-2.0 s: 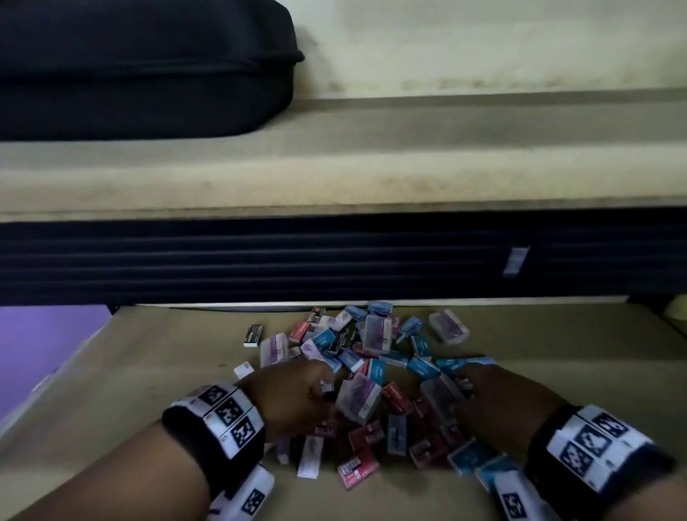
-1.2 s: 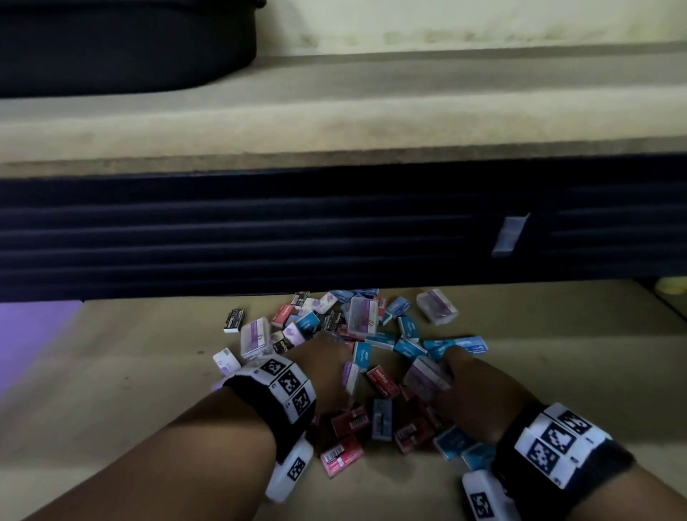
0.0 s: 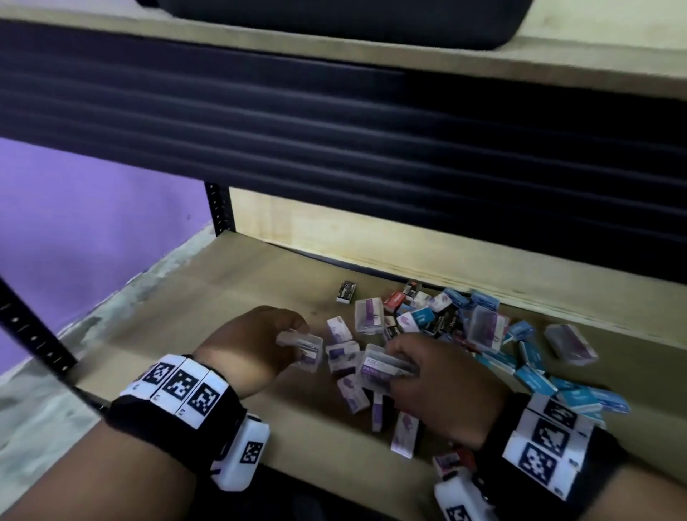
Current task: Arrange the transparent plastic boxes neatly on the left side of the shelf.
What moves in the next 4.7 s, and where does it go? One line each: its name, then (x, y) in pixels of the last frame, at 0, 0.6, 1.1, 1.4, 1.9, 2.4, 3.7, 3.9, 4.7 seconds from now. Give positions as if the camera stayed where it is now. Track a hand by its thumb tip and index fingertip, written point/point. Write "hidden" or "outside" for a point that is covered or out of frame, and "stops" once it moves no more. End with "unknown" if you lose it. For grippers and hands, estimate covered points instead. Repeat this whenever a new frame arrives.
transparent plastic box with purple label: (303, 349) (244, 368) (238, 378) (237, 369) stops
transparent plastic box with purple label: (384, 368) (293, 380) (279, 388) stops
transparent plastic box with purple label: hidden hidden hidden hidden (382, 369) (398, 370) (423, 363) (416, 358) (272, 322)
transparent plastic box with purple label: (486, 328) (486, 328) (486, 328) (486, 328) (486, 328) (485, 327) (475, 371) (462, 372) (318, 343)
left hand: (300, 353)/(304, 346) (240, 372)/(253, 356) (237, 380)/(254, 354) (243, 365)/(255, 325) (360, 365)/(367, 350) (395, 379)/(385, 363) (412, 366)/(425, 332) (406, 375)/(417, 348) (266, 317)/(284, 301)
right hand: (385, 378)/(383, 363) (297, 391)/(300, 372) (283, 403)/(284, 381) (287, 400)/(296, 360) (439, 365)/(434, 345) (496, 332)/(509, 323) (489, 367)/(485, 342) (480, 377)/(470, 341) (324, 346)/(324, 334)

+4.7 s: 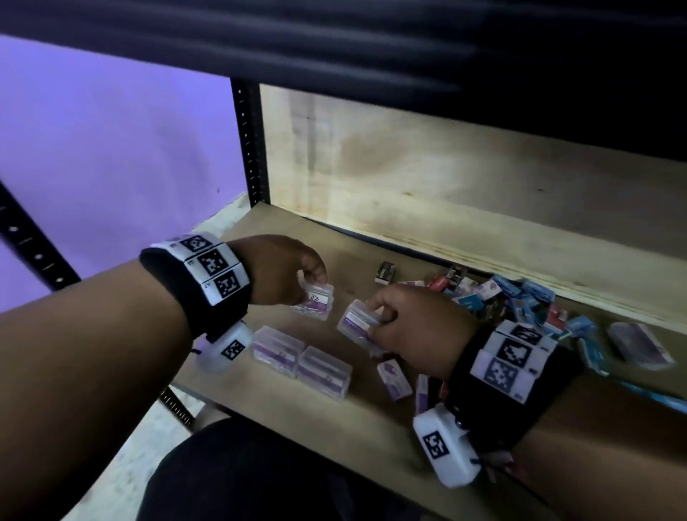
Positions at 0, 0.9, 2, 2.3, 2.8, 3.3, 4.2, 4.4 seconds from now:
transparent plastic box with purple label: (323, 372) (323, 372) (308, 369) stops
transparent plastic box with purple label: (315, 300) (288, 317) stops
transparent plastic box with purple label: (361, 324) (328, 334) stops
transparent plastic box with purple label: (411, 295) (411, 295) (411, 295) (411, 295) (411, 295) (417, 299) (524, 362) (533, 375)
left hand: (307, 294)/(325, 278) (284, 307)/(299, 283) (258, 343)/(281, 324) (307, 334)/(327, 320) (419, 334)/(427, 308) (410, 310)/(406, 288) (547, 395)/(504, 342) (558, 409)/(518, 359)
right hand: (369, 329)/(368, 316) (328, 328)/(337, 313) (315, 374)/(327, 356) (382, 370)/(382, 363) (523, 418)/(512, 397) (562, 446)/(547, 411) (656, 377)/(657, 372) (652, 337)/(655, 352)

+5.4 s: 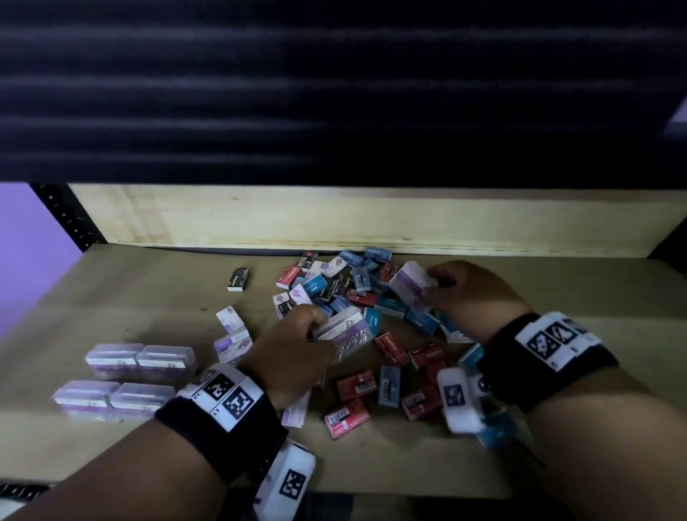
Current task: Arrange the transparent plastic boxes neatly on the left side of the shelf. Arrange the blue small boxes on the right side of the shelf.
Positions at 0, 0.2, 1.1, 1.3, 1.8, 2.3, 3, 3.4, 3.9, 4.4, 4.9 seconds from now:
transparent plastic box with purple label: (345, 332) (330, 327) (129, 296) (127, 302) (144, 324) stops
transparent plastic box with purple label: (411, 284) (393, 303) (201, 304) (189, 311) (183, 326) stops
left hand: (335, 344)/(332, 332) (326, 345)/(331, 322) (116, 295)/(137, 273) (108, 298)/(133, 280) (128, 319)/(152, 301) (133, 297)/(149, 276) (260, 387)/(284, 364) (274, 384)/(288, 362) (318, 381)/(327, 369) (373, 377)/(386, 350) (382, 358)/(383, 341)
right hand: (421, 291)/(424, 281) (404, 308)/(406, 292) (208, 310)/(214, 297) (199, 316)/(200, 306) (196, 324)/(204, 321) (194, 311)/(202, 298) (327, 376)/(319, 352) (342, 398)/(330, 371) (425, 348)/(416, 331) (454, 337)/(449, 305) (478, 330)/(473, 322)

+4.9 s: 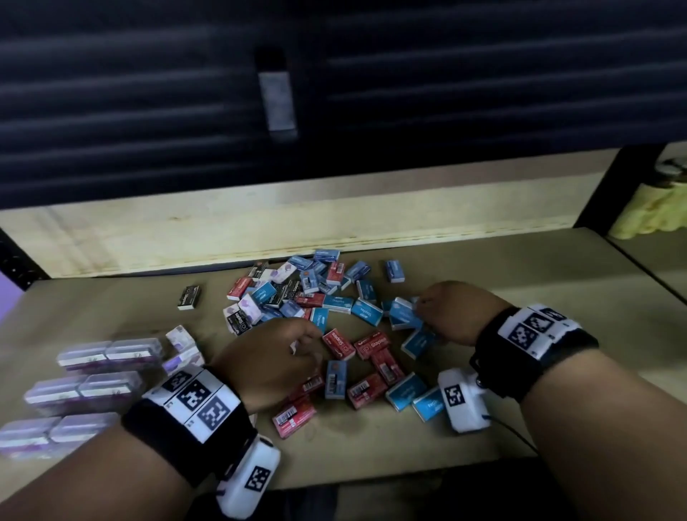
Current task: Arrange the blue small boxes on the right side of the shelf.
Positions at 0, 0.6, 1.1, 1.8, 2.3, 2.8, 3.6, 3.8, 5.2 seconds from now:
small blue box: (405, 312) (457, 326) (499, 347) (574, 382) (587, 393) (584, 395) hidden hidden (598, 394)
small blue box: (429, 404) (429, 404) (438, 401) (492, 396) (530, 397) (539, 396) hidden hidden hidden
small blue box: (406, 391) (406, 391) (406, 391) (406, 391) (406, 391) (406, 391) (406, 391) (406, 391) (437, 367)
left hand: (320, 353)/(324, 337) (417, 397)/(421, 361) (437, 433)/(422, 391) (483, 395)/(478, 390) (524, 397)/(516, 389) (536, 396)/(520, 373) (363, 387)/(365, 361) (354, 395)/(355, 366) (372, 373)/(378, 356)
right hand: (414, 314)/(412, 307) (469, 332)/(462, 331) (508, 362)/(478, 309) (572, 391)/(559, 373) (597, 403)/(577, 385) (587, 398)/(564, 357) (433, 381)/(419, 361) (422, 396)/(404, 376) (440, 356)/(460, 378)

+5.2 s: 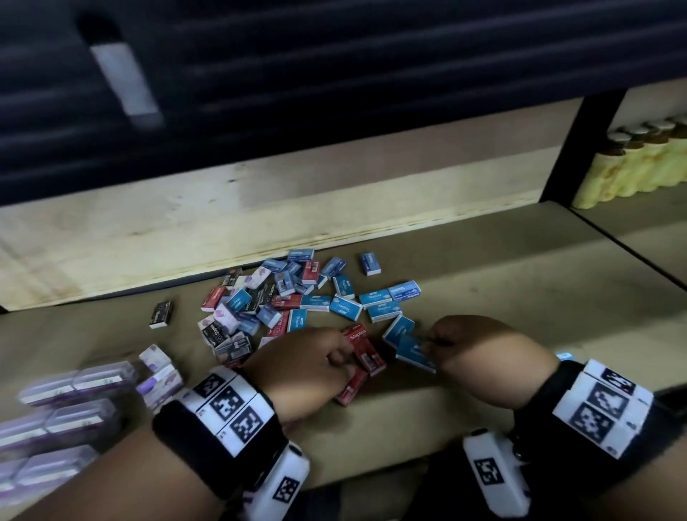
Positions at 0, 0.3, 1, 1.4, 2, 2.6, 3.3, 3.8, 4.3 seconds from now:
small blue box: (416, 353) (437, 355) (521, 321) (534, 329) (529, 346) hidden hidden hidden hidden
small blue box: (398, 330) (399, 330) (412, 324) (477, 351) (493, 353) hidden hidden hidden hidden
small blue box: (383, 310) (383, 310) (383, 310) (383, 310) (383, 310) (383, 310) (383, 310) (377, 323) (354, 319)
left hand: (352, 368)/(358, 350) (401, 349)/(388, 338) (404, 325)/(394, 324) (470, 353)/(476, 344) (493, 350)/(494, 334) (385, 345)/(389, 330) (284, 344)/(287, 331) (266, 348)/(267, 338) (272, 341)/(276, 331)
right hand: (419, 342)/(439, 361) (445, 354)/(455, 353) (536, 329)/(522, 321) (546, 323)/(527, 314) (549, 338)/(538, 332) (455, 324)/(441, 306) (375, 322)/(385, 310) (371, 326)/(384, 320) (357, 328)/(349, 313)

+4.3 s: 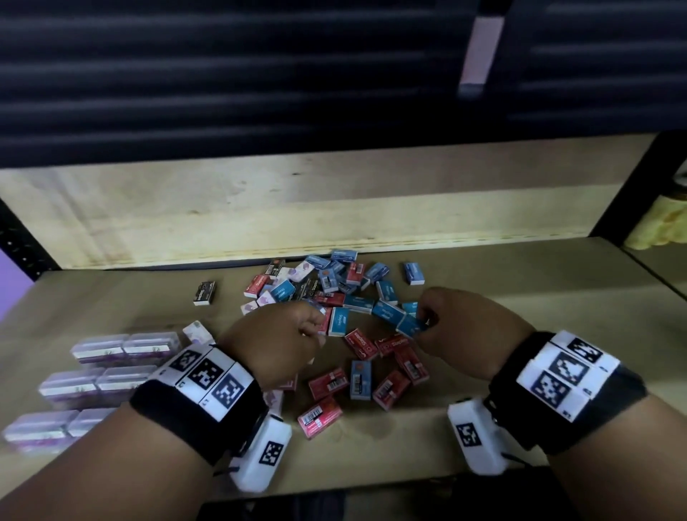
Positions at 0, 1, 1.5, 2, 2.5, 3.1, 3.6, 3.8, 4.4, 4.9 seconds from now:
small blue box: (409, 325) (415, 363) (415, 368) (422, 365) (465, 339) (613, 381) (615, 420) (610, 421) (608, 424) hidden
small blue box: (338, 321) (342, 320) (342, 321) (339, 313) (395, 320) (540, 397) (586, 424) (584, 423) (583, 424) hidden
left hand: (322, 335)/(326, 325) (342, 333)/(346, 302) (337, 331)/(339, 311) (345, 325)/(336, 296) (397, 314)/(376, 336) (531, 397)/(520, 387) (585, 428)/(562, 410) (584, 426)/(561, 409) (562, 419)/(538, 401) (442, 376)/(436, 364)
right hand: (414, 334)/(407, 318) (426, 373)/(431, 364) (425, 379)/(432, 369) (432, 377)/(440, 366) (478, 353)/(488, 340) (640, 392)/(625, 374) (639, 429)/(618, 402) (637, 429)/(614, 404) (626, 417)/(610, 385) (508, 354)/(500, 339)

